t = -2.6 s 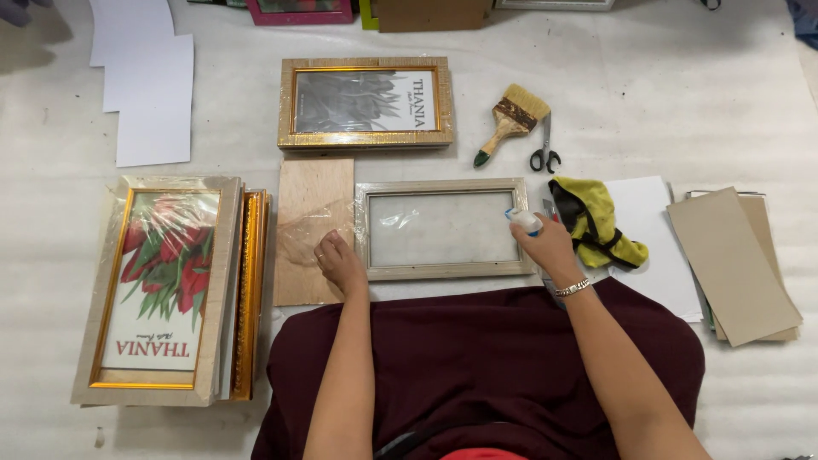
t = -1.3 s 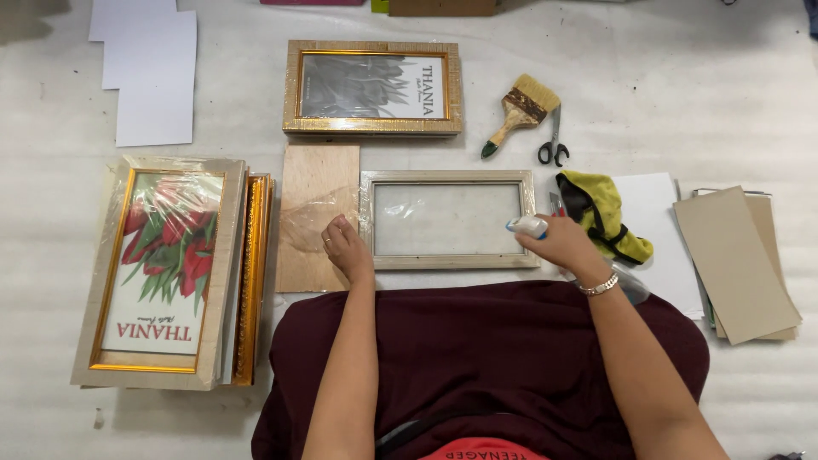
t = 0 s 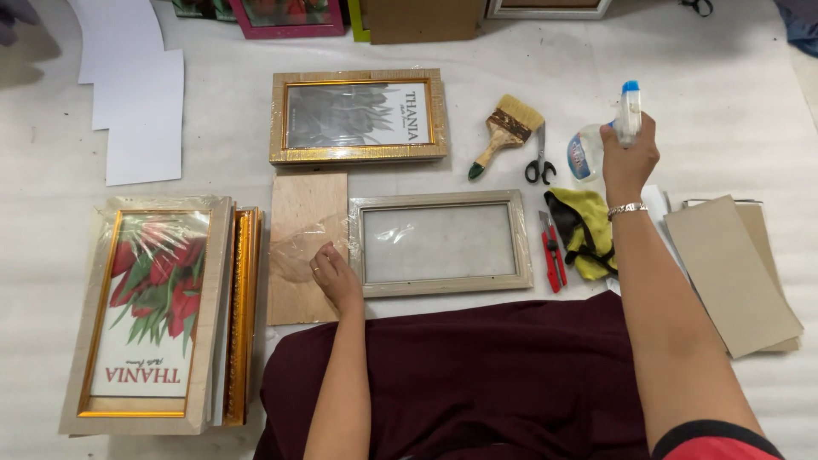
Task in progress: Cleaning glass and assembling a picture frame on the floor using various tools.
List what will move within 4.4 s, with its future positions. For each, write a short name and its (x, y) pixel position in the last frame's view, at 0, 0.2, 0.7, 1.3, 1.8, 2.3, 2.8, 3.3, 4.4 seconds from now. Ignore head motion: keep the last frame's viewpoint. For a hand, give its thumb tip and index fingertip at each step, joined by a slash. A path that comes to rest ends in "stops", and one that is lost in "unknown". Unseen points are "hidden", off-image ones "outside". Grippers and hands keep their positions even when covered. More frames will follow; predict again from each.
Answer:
clear spray bottle with blue nozzle: (603, 143) (594, 144) (586, 143) stops
yellow-green cloth with black trim: (583, 230) (583, 230) (583, 230) (583, 230) (583, 230) (583, 230) (583, 230) (585, 226) (403, 256)
left hand: (331, 251)/(335, 248) (330, 250)/(335, 246) (335, 249)/(335, 245) (348, 259)/(337, 260) (345, 260)/(309, 261) (370, 264)/(313, 256) (346, 256)/(316, 259) (359, 256)/(315, 256) (355, 254)/(313, 254)
right hand: (604, 126)/(635, 112) (609, 122)/(633, 116) (594, 157)/(626, 144) (531, 243)/(534, 234) (537, 242)/(540, 235) (531, 248)/(542, 233) (542, 255)/(549, 230) (572, 233)/(604, 212) (379, 269)/(380, 260)

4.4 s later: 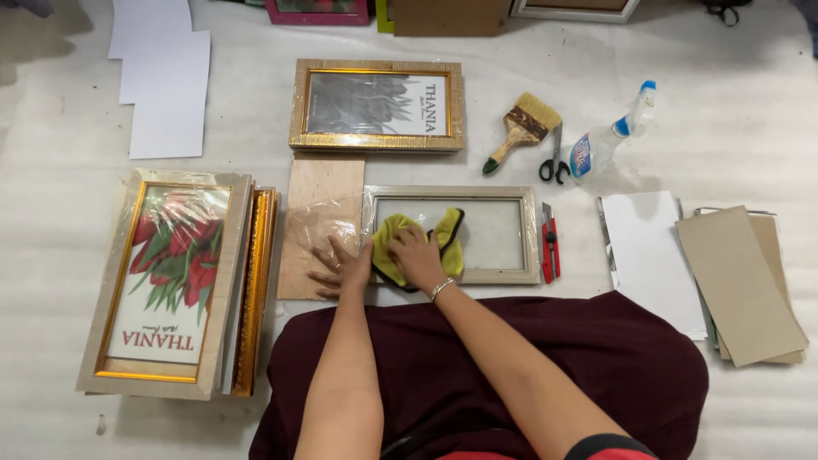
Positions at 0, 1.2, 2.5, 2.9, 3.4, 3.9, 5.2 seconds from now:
yellow-green cloth with black trim: (417, 247) (433, 245) (525, 225) (450, 244) (415, 219) (421, 249) (527, 225)
right hand: (392, 257)/(394, 250) (415, 261)/(408, 243) (505, 230)/(497, 214) (432, 259)/(418, 240) (397, 224)/(381, 209) (399, 268)/(392, 269) (504, 228)/(499, 207)

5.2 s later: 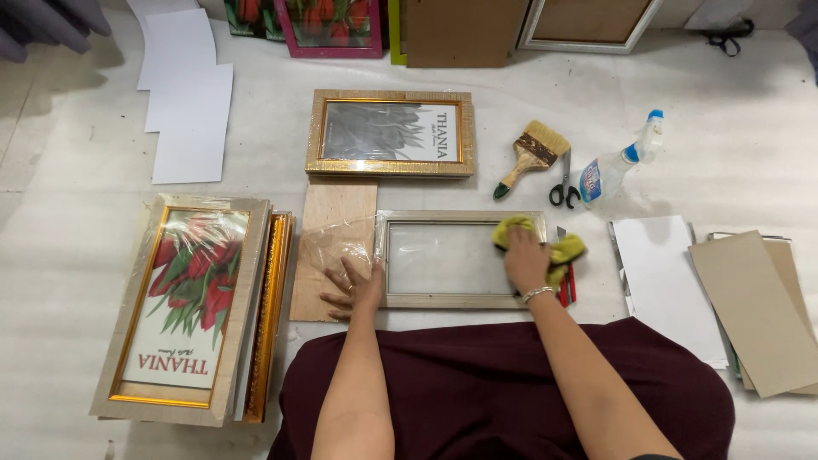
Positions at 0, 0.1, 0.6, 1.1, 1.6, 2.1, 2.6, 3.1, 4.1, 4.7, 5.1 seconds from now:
yellow-green cloth with black trim: (536, 248) (544, 249) (451, 254) (462, 259) (518, 261) (425, 265) (544, 267) (440, 272) (492, 276) (451, 273) (552, 270)
right hand: (512, 250)/(507, 230) (522, 249)/(521, 229) (418, 254)/(421, 237) (443, 262)/(426, 253) (498, 254)/(490, 243) (404, 269)/(394, 258) (524, 258)/(518, 245) (420, 268)/(413, 262) (467, 278)/(464, 277) (427, 280)/(425, 282) (531, 271)/(525, 272)

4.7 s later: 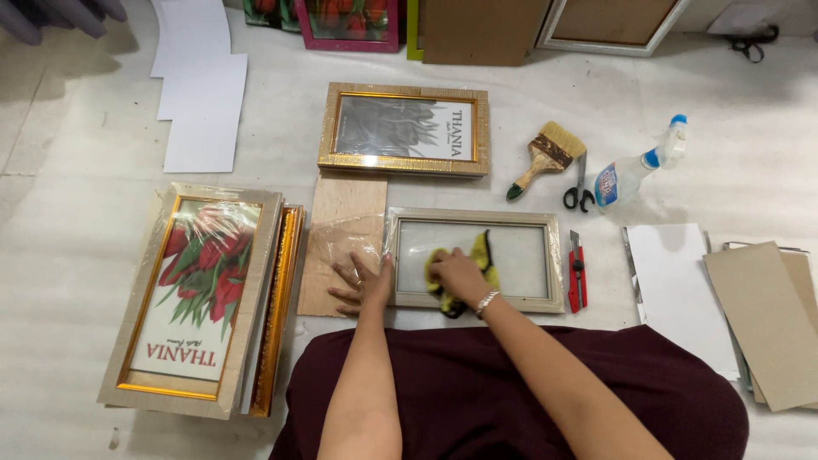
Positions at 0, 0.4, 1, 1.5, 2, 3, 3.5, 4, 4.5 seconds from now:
yellow-green cloth with black trim: (461, 272) (564, 273) (458, 271) (472, 268) (569, 273) (455, 267) (537, 266) (520, 270) (437, 268)
right hand: (437, 278)/(435, 280) (543, 273)/(536, 274) (426, 280)/(427, 283) (440, 281)/(443, 285) (540, 279)/(543, 289) (423, 280)/(425, 284) (513, 264)/(504, 266) (493, 285)/(480, 271) (412, 288)/(406, 286)

